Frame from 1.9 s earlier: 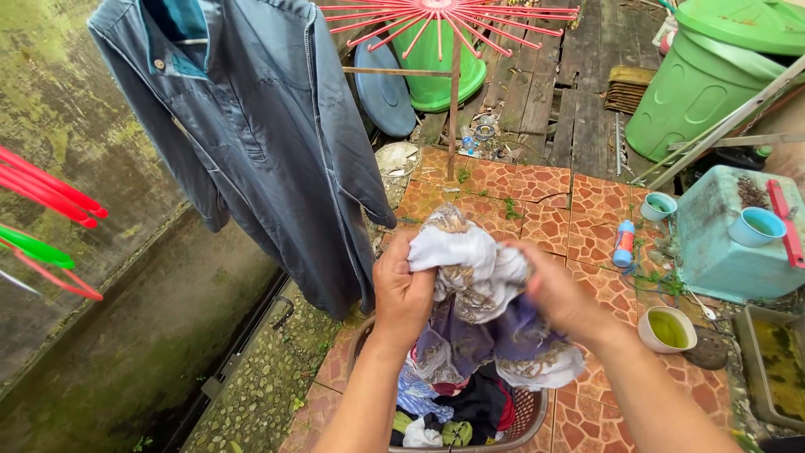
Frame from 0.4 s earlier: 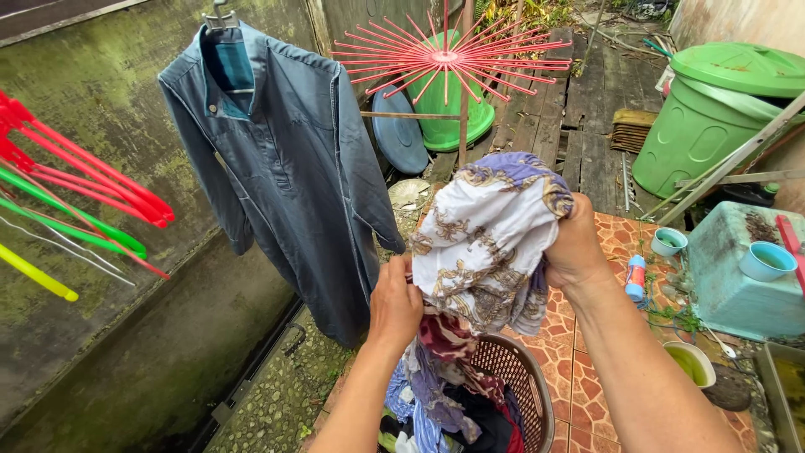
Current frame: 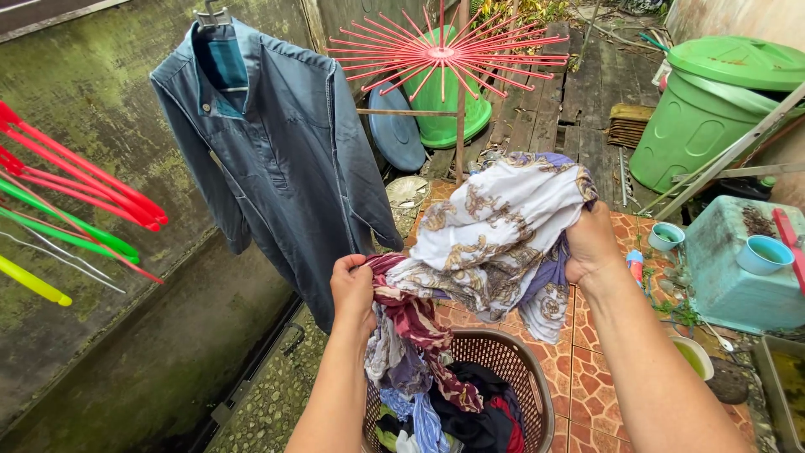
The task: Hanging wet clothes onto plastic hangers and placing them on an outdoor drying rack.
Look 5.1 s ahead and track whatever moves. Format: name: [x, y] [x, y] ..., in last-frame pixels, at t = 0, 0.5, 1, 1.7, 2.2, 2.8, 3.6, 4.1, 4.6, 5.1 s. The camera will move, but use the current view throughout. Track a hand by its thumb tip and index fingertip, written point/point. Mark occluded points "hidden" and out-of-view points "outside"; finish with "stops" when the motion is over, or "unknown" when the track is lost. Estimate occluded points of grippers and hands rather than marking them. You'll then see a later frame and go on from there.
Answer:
maroon floral dress: [415, 321] [415, 314] [431, 305] [439, 273] [472, 279] [494, 274] [453, 306] [437, 277] [458, 286] [405, 293]
purple and white patterned garment: [497, 239] [496, 288] [455, 374] [447, 372] [428, 371] [406, 437] stops
left hand: [368, 269]/[364, 256] [370, 272]/[365, 257] [441, 287]/[432, 252] [425, 301]/[414, 283] [423, 283]/[421, 269] [396, 228]/[389, 201] [455, 285]/[444, 259] [338, 280]/[314, 285] [340, 278]/[350, 276] [368, 225]/[375, 205]
right hand: [541, 197]/[534, 187] [538, 284]/[538, 274] [447, 313]/[435, 290] [460, 282]/[451, 270] [502, 258]/[496, 239] [493, 244]/[490, 237] [443, 264]/[435, 255] [594, 179]/[592, 194] [625, 123]/[611, 139] [429, 329]/[406, 330]

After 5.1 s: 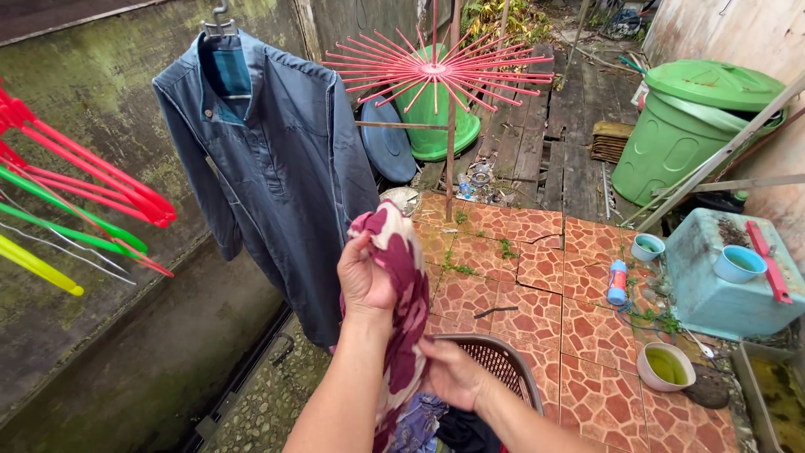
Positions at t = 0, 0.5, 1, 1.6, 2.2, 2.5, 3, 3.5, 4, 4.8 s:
maroon floral dress: [400, 302] [417, 342] [453, 304] [435, 316] [431, 317] [431, 308] [405, 343] [369, 329] [438, 332] [449, 407]
left hand: [366, 235]/[373, 216] [413, 323]/[442, 331] [368, 302]/[359, 298] [322, 267]/[309, 257] [295, 237]/[286, 224] [461, 314]/[434, 265] [394, 207]/[401, 199] [237, 198]/[235, 191] [282, 317]/[286, 300] [270, 358]/[269, 349]
right hand: [423, 338]/[400, 340] [425, 283]/[397, 290] [577, 227]/[589, 213] [563, 233]/[626, 177] [607, 212]/[615, 188] [467, 255]/[461, 221] [430, 397]/[431, 360] [492, 288]/[485, 289] [592, 289]/[591, 265] [613, 380]/[603, 378]

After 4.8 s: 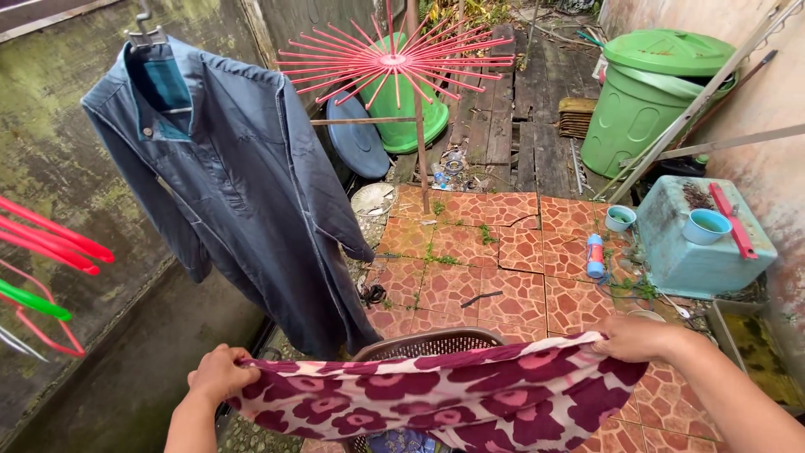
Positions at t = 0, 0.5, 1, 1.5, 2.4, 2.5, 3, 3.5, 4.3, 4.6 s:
maroon floral dress: [440, 396] [460, 274] [459, 302] [377, 294] [345, 346] [335, 347] [267, 403] [309, 373] [326, 392] [292, 426]
left hand: [254, 373]/[253, 364] [277, 342]/[286, 324] [250, 306]/[259, 310] [357, 230]/[317, 174] [254, 359]/[268, 345] [222, 362]/[264, 326] [240, 355]/[256, 298] [192, 342]/[202, 318] [192, 428]/[190, 441] [249, 409]/[221, 355]
right hand: [594, 348]/[584, 347] [620, 289]/[615, 282] [696, 244]/[686, 230] [432, 351]/[409, 328] [383, 239]/[368, 258] [380, 223]/[356, 246] [293, 377]/[269, 380] [354, 297]/[363, 291] [360, 291]/[346, 268] [264, 337]/[227, 335]

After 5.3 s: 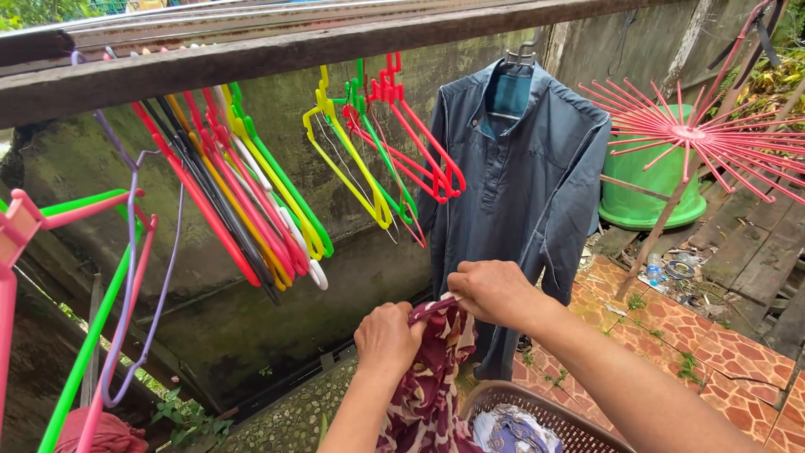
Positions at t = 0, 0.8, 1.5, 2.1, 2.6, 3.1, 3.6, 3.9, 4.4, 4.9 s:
maroon floral dress: [425, 384] [423, 367] [434, 370] [461, 379] [465, 384] [469, 377] [465, 368] [481, 376] [487, 362] [467, 358]
red plastic hanger: [421, 141] [430, 136] [489, 165] [597, 338] [565, 352] [532, 328] [532, 313] [555, 302] [572, 242] [539, 223]
left hand: [430, 328]/[410, 324] [423, 318]/[413, 314] [446, 290]/[434, 284] [460, 259]/[444, 254] [500, 267]/[479, 256] [498, 278]/[499, 255] [495, 277]/[499, 248] [514, 268]/[504, 257] [518, 226]/[481, 235] [482, 213]/[459, 235]
right hand: [456, 296]/[460, 286] [430, 115]/[428, 123] [525, 168]/[516, 161] [627, 335]/[607, 323] [575, 342]/[558, 332] [539, 323]/[523, 314] [542, 310]/[531, 300] [573, 305]/[556, 297] [505, 381]/[502, 369] [476, 421]/[463, 410]

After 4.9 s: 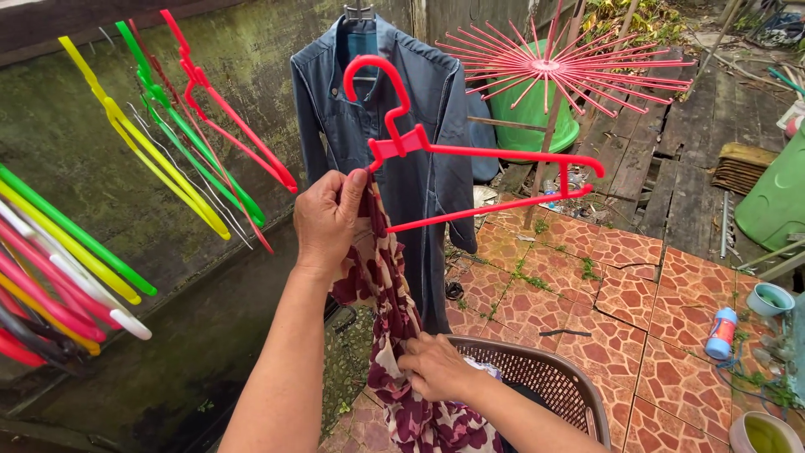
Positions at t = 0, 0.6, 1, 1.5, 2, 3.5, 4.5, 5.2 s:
maroon floral dress: [392, 321] [389, 320] [412, 324] [431, 310] [440, 296] [389, 230] [364, 188] [349, 177]
red plastic hanger: [415, 170] [389, 151] [377, 209] [410, 222] [415, 193] [378, 79] [333, 42] [316, 45]
left hand: [364, 173]/[350, 202] [337, 166]/[328, 198] [334, 204]/[319, 224] [373, 219]/[347, 234] [378, 194]/[362, 216] [330, 297]/[333, 303] [314, 239]/[313, 236] [261, 213]/[259, 211]
right hand: [419, 375]/[406, 368] [425, 424]/[419, 412] [525, 338]/[528, 329] [537, 249]/[544, 237] [487, 202]/[476, 159] [444, 91]/[445, 87] [381, 51]/[387, 52] [395, 95]/[401, 64]

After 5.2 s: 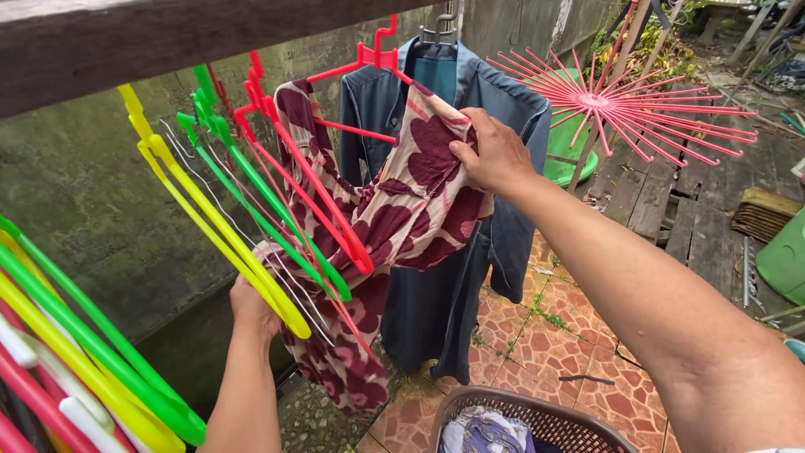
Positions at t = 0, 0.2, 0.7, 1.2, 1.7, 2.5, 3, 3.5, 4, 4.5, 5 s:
maroon floral dress: [384, 233] [387, 237] [403, 266] [626, 343] stops
purple and white patterned garment: [488, 433] [488, 433] [488, 433] [488, 433] [488, 433] [500, 449] outside outside [639, 429] [627, 445] [630, 419]
red plastic hanger: [367, 86] [370, 109] stops
left hand: [275, 263]/[273, 260] [313, 311]/[297, 303] [310, 355]/[299, 353] [364, 374]/[355, 367] [417, 402]/[412, 394] outside/[440, 448] outside/[487, 432] [548, 427]/[556, 399] [588, 368]/[592, 370] [568, 427]/[554, 391] [479, 344]/[479, 327]
right hand: [452, 147]/[462, 112] [451, 152]/[463, 116] [503, 223]/[524, 180] [575, 325]/[585, 286] [599, 425]/[599, 400] outside [576, 430]/[568, 435] outside [782, 405]/[783, 389] [767, 389]/[726, 359] outside

